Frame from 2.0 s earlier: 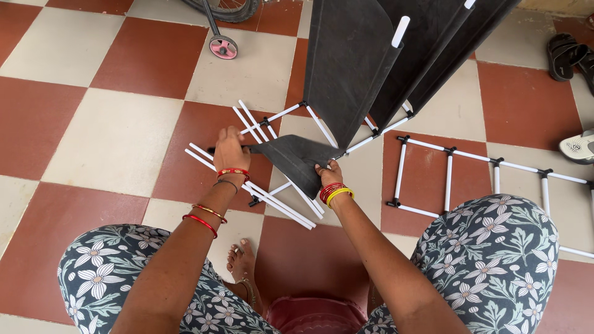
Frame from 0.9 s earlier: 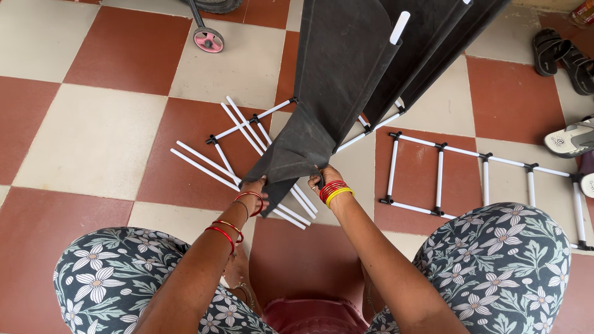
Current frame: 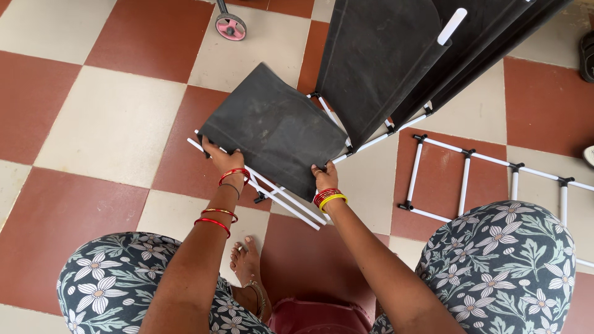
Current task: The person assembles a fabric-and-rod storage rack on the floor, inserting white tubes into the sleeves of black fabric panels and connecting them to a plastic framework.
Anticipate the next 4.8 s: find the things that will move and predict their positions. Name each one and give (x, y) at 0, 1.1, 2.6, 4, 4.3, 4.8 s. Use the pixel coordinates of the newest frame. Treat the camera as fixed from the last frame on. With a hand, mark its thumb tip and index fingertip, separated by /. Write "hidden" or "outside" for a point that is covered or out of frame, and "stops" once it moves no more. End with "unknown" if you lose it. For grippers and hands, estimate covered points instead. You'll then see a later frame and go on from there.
black fabric panel: (271, 130) (252, 152) (251, 158) (237, 161) stops
white plastic tube: (307, 185) (296, 149) (357, 174) (445, 245) (417, 227) (429, 242)
left hand: (238, 152)/(207, 133) (272, 193)/(259, 201) (273, 211)/(260, 218) (294, 186)/(281, 191) (285, 188)/(274, 204) (291, 191)/(278, 204)
right hand: (314, 163)/(320, 166) (328, 182)/(322, 187) (399, 194)/(395, 194) (503, 234)/(505, 218) (473, 212)/(498, 216) (345, 208)/(341, 201)

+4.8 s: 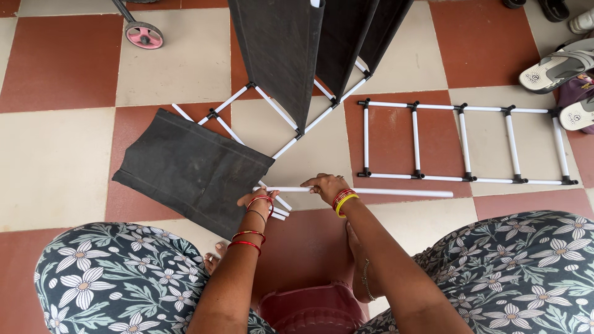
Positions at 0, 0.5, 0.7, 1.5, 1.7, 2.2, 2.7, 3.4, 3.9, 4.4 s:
black fabric panel: (193, 171) (196, 162) (193, 159) (189, 153) (188, 153) (188, 153) (187, 155) (185, 162) (196, 173) (215, 175)
white plastic tube: (353, 191) (394, 183) (385, 180) (371, 175) (371, 175) (370, 176) (357, 168) (350, 155) (359, 138) (364, 149)
left hand: (255, 189)/(246, 205) (262, 173)/(260, 168) (262, 166)/(266, 158) (265, 161)/(273, 146) (266, 161)/(273, 145) (266, 162)/(271, 146) (263, 156)/(265, 152) (241, 159)/(242, 152) (246, 153)/(247, 146) (282, 154)/(283, 144)
right hand: (309, 191)/(304, 185) (349, 176)/(339, 173) (344, 173)/(336, 170) (332, 167)/(325, 163) (332, 167)/(325, 163) (332, 168)/(325, 164) (323, 166)/(316, 160) (311, 159)/(299, 151) (310, 148)/(301, 143) (300, 155)/(295, 149)

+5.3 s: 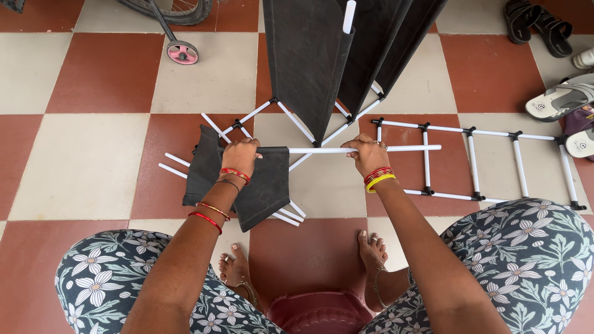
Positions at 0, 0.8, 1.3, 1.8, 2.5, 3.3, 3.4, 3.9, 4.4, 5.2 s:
black fabric panel: (241, 184) (240, 179) (234, 180) (204, 186) (225, 180) (236, 169) (235, 163) (270, 140) (277, 150) (276, 146)
white plastic tube: (329, 150) (349, 144) (318, 153) (281, 151) (257, 157) (230, 141) (230, 135) (277, 111) (300, 128) (291, 132)
left hand: (258, 153)/(256, 150) (277, 153)/(277, 151) (294, 161)/(297, 156) (268, 158)/(272, 154) (277, 164)/(285, 160) (284, 175)/(294, 168) (284, 175)/(294, 169) (274, 156)/(277, 138) (263, 204)/(266, 201) (270, 203)/(267, 199)
right hand: (348, 155)/(344, 150) (354, 145)/(350, 143) (325, 156)/(319, 151) (360, 148)/(358, 137) (327, 151)/(329, 150) (306, 162)/(305, 162) (304, 167)/(303, 168) (330, 159)/(328, 160) (336, 164)/(338, 161) (316, 210)/(320, 212)

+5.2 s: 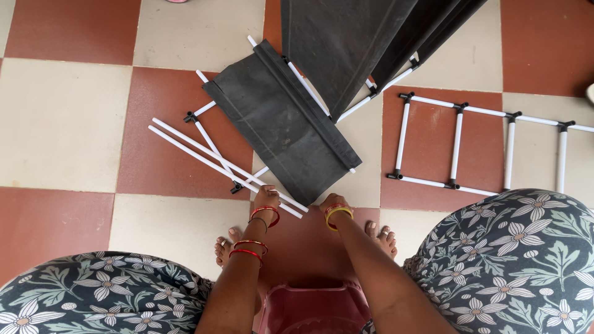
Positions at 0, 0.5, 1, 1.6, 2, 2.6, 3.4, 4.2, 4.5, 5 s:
white plastic tube: (254, 137) (257, 137) (253, 144) (238, 166) (245, 179) (314, 184) (368, 203) (411, 210) (408, 213) (404, 213)
left hand: (276, 193)/(273, 188) (274, 197)/(275, 191) (273, 197)/(274, 190) (253, 178)/(245, 179) (245, 174)/(250, 176) (302, 176)/(305, 178) (300, 173)/(305, 177) (293, 192)/(291, 193) (298, 187)/(296, 191) (301, 184)/(297, 194)
right hand: (326, 203)/(330, 204) (315, 201)/(316, 189) (307, 208)/(308, 203) (329, 213)/(324, 212) (347, 203)/(344, 201) (325, 193)/(319, 187) (342, 195)/(334, 189) (378, 218)/(362, 210) (374, 210)/(364, 206) (375, 208)/(366, 205)

